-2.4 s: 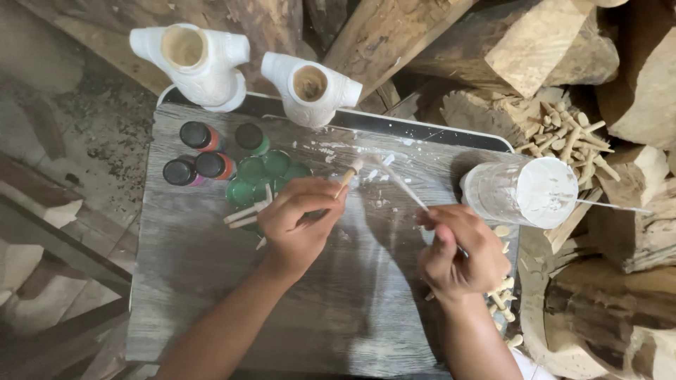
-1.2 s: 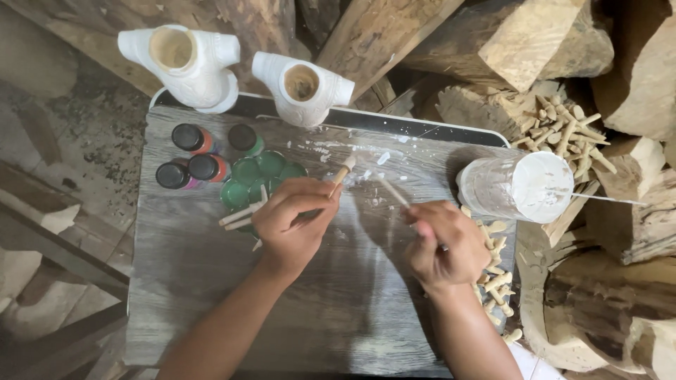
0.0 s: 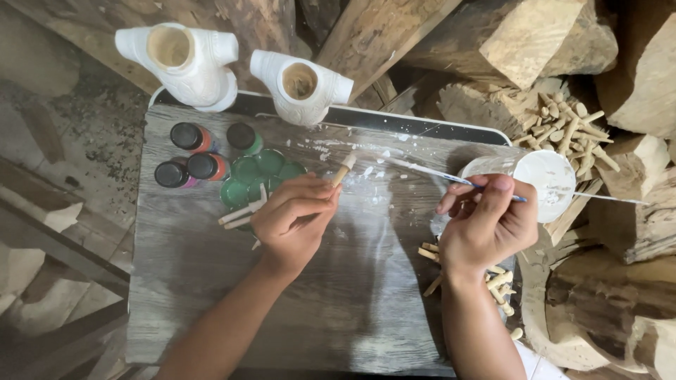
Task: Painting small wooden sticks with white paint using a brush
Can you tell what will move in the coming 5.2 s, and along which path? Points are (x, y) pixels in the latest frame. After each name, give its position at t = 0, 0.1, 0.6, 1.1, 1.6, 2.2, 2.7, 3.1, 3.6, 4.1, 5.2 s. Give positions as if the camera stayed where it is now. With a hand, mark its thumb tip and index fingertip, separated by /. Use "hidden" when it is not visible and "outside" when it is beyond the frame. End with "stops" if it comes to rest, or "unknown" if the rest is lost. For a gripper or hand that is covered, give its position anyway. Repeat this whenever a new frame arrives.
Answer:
thin blue-handled paintbrush: (452, 178) (450, 179) (453, 177) (451, 180) (440, 177) (423, 200) (433, 209) (424, 194) (425, 197) (400, 215) (406, 210)
left hand: (341, 187)/(337, 202) (340, 187)/(336, 201) (342, 188)/(336, 203) (344, 190)/(341, 208) (347, 193)/(343, 214) (345, 187)/(342, 204) (344, 185)/(331, 197) (341, 187)/(325, 194) (339, 185)/(321, 194) (334, 187)/(316, 194) (329, 188)/(315, 196)
right hand: (512, 180)/(482, 182) (504, 179)/(476, 183) (517, 181)/(487, 182) (513, 182)/(483, 186) (493, 175)/(466, 181) (450, 213)/(436, 212) (476, 232)/(447, 219) (467, 208)/(444, 206) (472, 222)/(447, 211) (428, 256)/(414, 234) (440, 253)/(423, 231)

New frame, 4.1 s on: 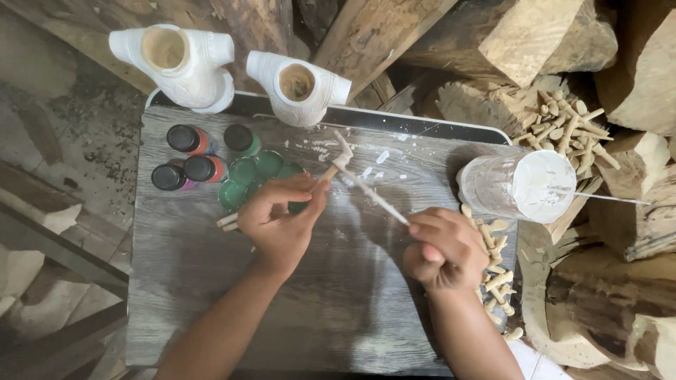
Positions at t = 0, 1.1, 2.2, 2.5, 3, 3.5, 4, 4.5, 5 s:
left hand: (332, 189)/(314, 196) (327, 190)/(313, 199) (313, 184)/(304, 193) (315, 185)/(304, 194) (310, 183)/(302, 190) (320, 186)/(305, 192) (322, 186)/(304, 193) (330, 187)/(310, 200) (332, 187)/(311, 205)
right hand: (427, 258)/(413, 236) (440, 255)/(422, 233) (437, 272)/(419, 244) (434, 270)/(416, 244) (421, 268)/(404, 242) (442, 261)/(423, 234) (431, 269)/(414, 243) (430, 260)/(416, 236) (435, 258)/(419, 233)

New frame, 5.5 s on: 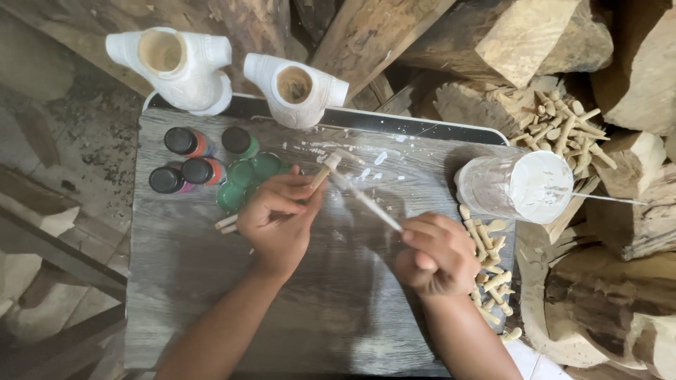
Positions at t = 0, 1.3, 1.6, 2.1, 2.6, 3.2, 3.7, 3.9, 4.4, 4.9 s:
small bent wooden stick: (330, 165) (333, 170) (334, 169) (336, 179) (341, 187) (341, 185) (338, 178) (340, 176) (341, 174) (343, 170)
thin blue-handled paintbrush: (389, 220) (402, 217) (421, 217) (439, 184) (443, 172) (439, 173) (451, 178) (437, 193) (433, 205) (430, 200)
left hand: (328, 185)/(311, 211) (323, 186)/(316, 210) (326, 189)/(316, 212) (327, 193)/(313, 216) (332, 198)/(313, 222) (331, 197)/(313, 219) (330, 194)/(312, 212) (334, 191)/(318, 209) (336, 186)/(324, 201) (340, 185)/(329, 196)
right hand: (420, 270)/(406, 243) (441, 266)/(421, 237) (457, 256)/(434, 235) (503, 185)/(472, 190) (505, 167)/(478, 172) (495, 165)/(468, 172) (519, 176)/(490, 176) (499, 203)/(466, 200) (486, 226)/(452, 217) (479, 224)/(450, 214)

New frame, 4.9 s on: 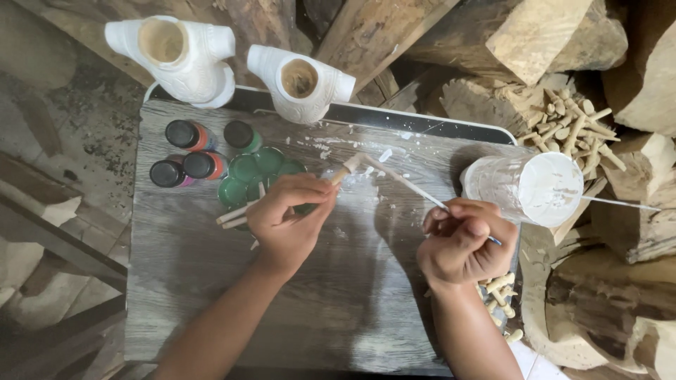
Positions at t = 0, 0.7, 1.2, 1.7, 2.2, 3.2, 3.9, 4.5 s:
thin blue-handled paintbrush: (435, 202) (415, 200) (408, 206) (413, 204) (398, 218) (392, 218) (400, 215) (399, 218)
left hand: (343, 184)/(332, 195) (340, 190)/(329, 187) (337, 191)/(325, 189) (332, 188)/(320, 183) (337, 190)/(325, 185) stops
right hand: (486, 227)/(456, 216) (458, 212)/(432, 209) (451, 224)/(425, 215) (461, 231)/(434, 217) (424, 249)/(410, 231) (413, 252)/(403, 232) (424, 242)/(410, 225) (419, 245)/(407, 228)

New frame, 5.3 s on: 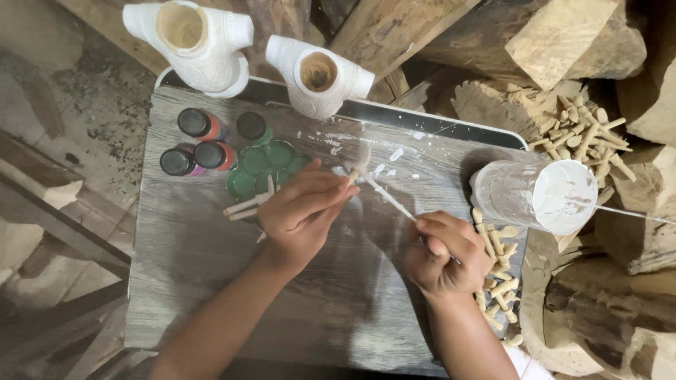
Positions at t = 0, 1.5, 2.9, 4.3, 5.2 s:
left hand: (357, 191)/(351, 189) (347, 186)/(355, 181) (336, 180)/(343, 171) (347, 186)/(336, 180) (349, 186)/(335, 180)
right hand: (431, 248)/(418, 227) (444, 245)/(427, 227) (442, 248)/(424, 228) (449, 269)/(432, 242) (448, 269)/(432, 243)

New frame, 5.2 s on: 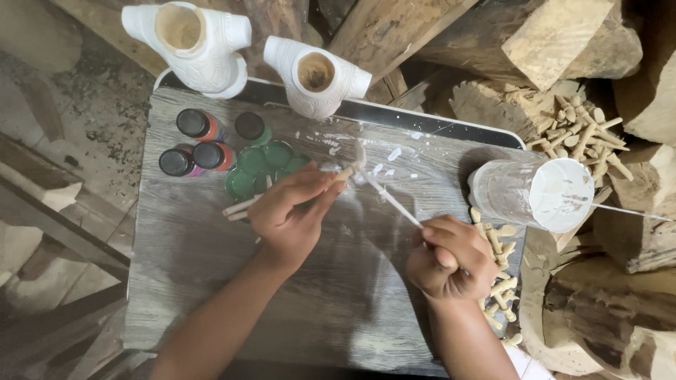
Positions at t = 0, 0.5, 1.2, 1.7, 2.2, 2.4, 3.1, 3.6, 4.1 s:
thin blue-handled paintbrush: (417, 224) (407, 223) (414, 221) (407, 219) (452, 192) (435, 195) (447, 190) (448, 192) (459, 188)
left hand: (347, 187)/(333, 181) (345, 187)/(328, 182) (346, 186)/(329, 186) (347, 188)/(329, 188) (335, 183)/(319, 181) (330, 181)/(314, 180) (323, 177)/(311, 178) (329, 181)/(314, 176) (333, 182)/(321, 174)
right hand: (445, 268)/(429, 243) (433, 266)/(417, 240) (443, 268)/(427, 243) (433, 260)/(419, 236) (505, 213)/(470, 205) (496, 211)/(460, 205) (501, 202)/(467, 197) (506, 201)/(469, 199) (516, 202)/(480, 199)

